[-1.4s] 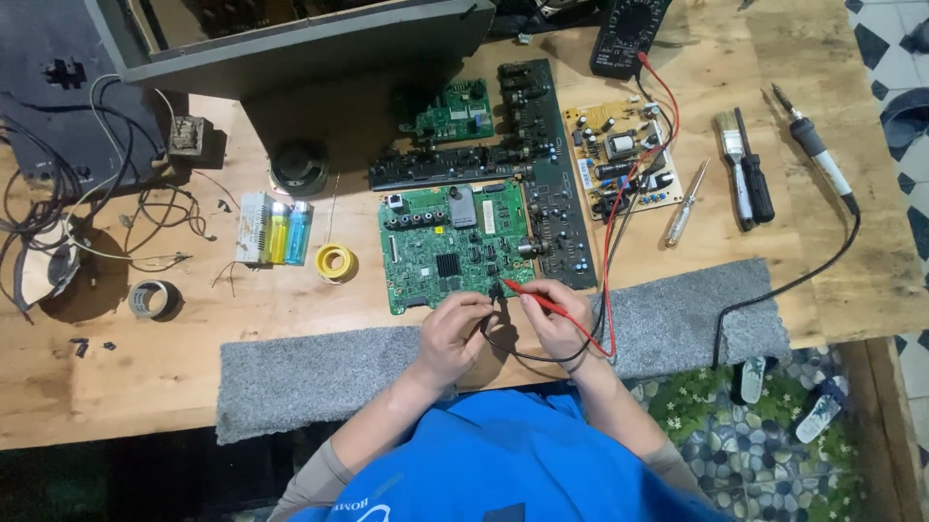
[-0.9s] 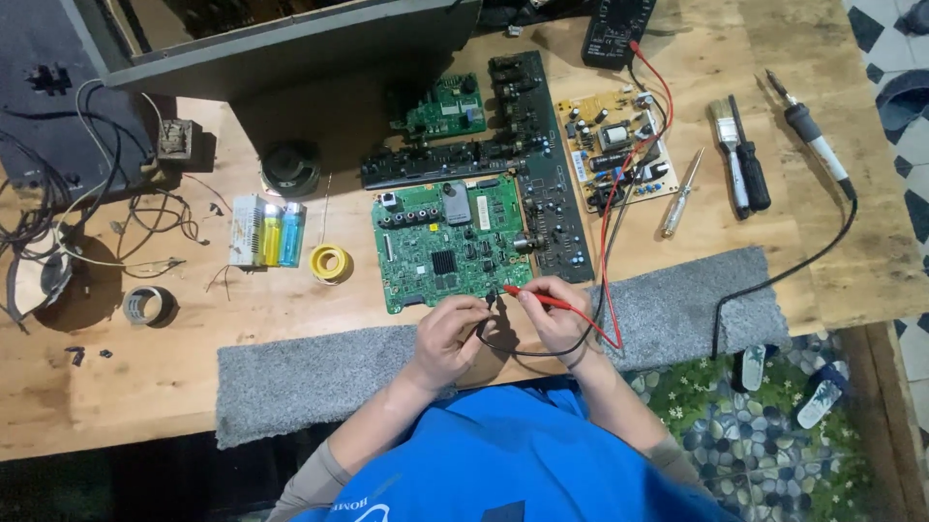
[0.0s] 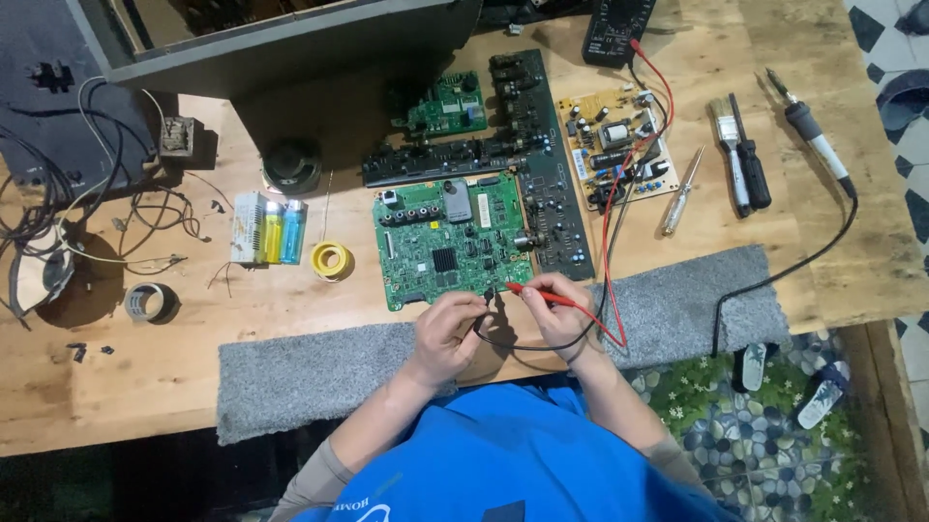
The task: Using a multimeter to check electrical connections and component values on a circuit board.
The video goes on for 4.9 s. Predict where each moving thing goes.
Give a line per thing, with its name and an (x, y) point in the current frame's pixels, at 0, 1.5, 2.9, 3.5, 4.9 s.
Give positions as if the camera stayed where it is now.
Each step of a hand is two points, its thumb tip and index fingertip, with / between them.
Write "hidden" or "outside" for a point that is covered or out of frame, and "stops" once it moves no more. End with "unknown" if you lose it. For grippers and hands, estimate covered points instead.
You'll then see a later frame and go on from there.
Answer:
black multimeter probe: (486, 304) (493, 303) (483, 297) (491, 288) (502, 292)
left hand: (490, 316)/(486, 308) (498, 317)/(494, 309) (487, 309)/(482, 301) (494, 307)/(491, 301) (500, 314)/(505, 309)

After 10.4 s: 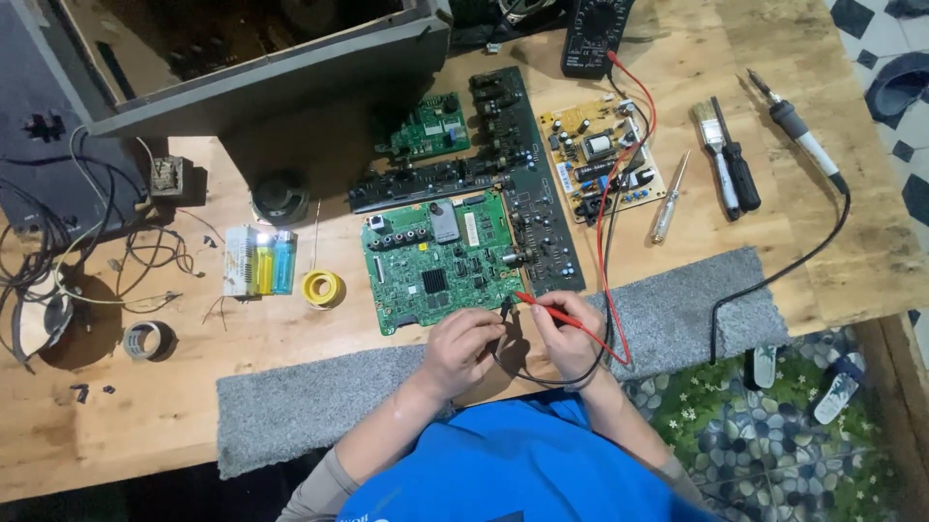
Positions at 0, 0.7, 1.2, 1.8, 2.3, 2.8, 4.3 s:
red multimeter probe: (550, 310) (552, 312) (553, 314) (551, 308) (546, 306) (547, 301) (541, 337)
black multimeter probe: (502, 315) (503, 315) (502, 320) (505, 318) (499, 307) (492, 304) (521, 319)
left hand: (508, 342)/(504, 333) (506, 340)/(503, 332) (507, 348)/(503, 339) (507, 342)/(505, 336) (498, 331)/(502, 324) (494, 323)/(497, 321) (531, 343)/(531, 344)
right hand: (533, 304)/(537, 302) (537, 304)/(539, 302) (541, 305)/(541, 305) (541, 302)/(542, 299) (534, 302)/(529, 296) (537, 299)/(538, 291) (522, 327)/(514, 313)

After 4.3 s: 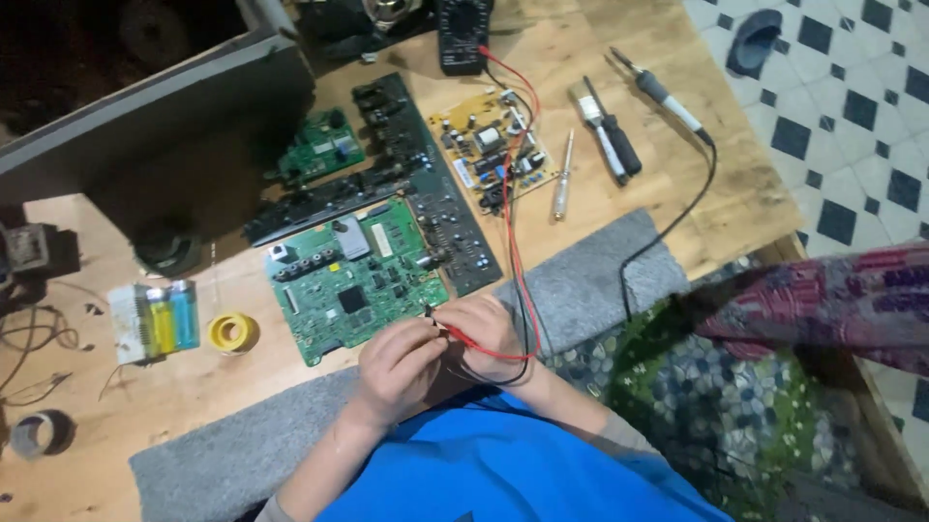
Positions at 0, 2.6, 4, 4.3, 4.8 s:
red multimeter probe: (459, 335) (446, 167) (418, 164) (419, 160) (440, 144)
black multimeter probe: (434, 322) (435, 174) (394, 165) stops
left hand: (448, 343)/(448, 344) (575, 470)/(569, 461) (389, 167)/(383, 157) (396, 172)/(393, 165) (389, 165)/(386, 156)
right hand: (438, 329)/(429, 318) (429, 194)/(422, 192) (411, 174)/(404, 167) (409, 175)/(405, 170) (429, 157)/(423, 146)

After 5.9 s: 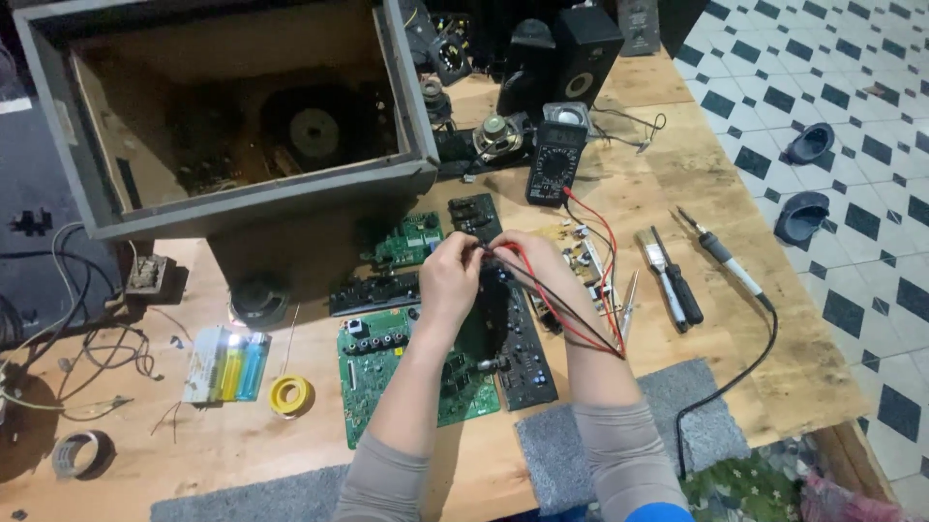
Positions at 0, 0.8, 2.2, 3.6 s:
right hand: (499, 247)/(491, 245) (505, 239)/(494, 230) (513, 234)/(505, 227) (507, 239)/(503, 241)

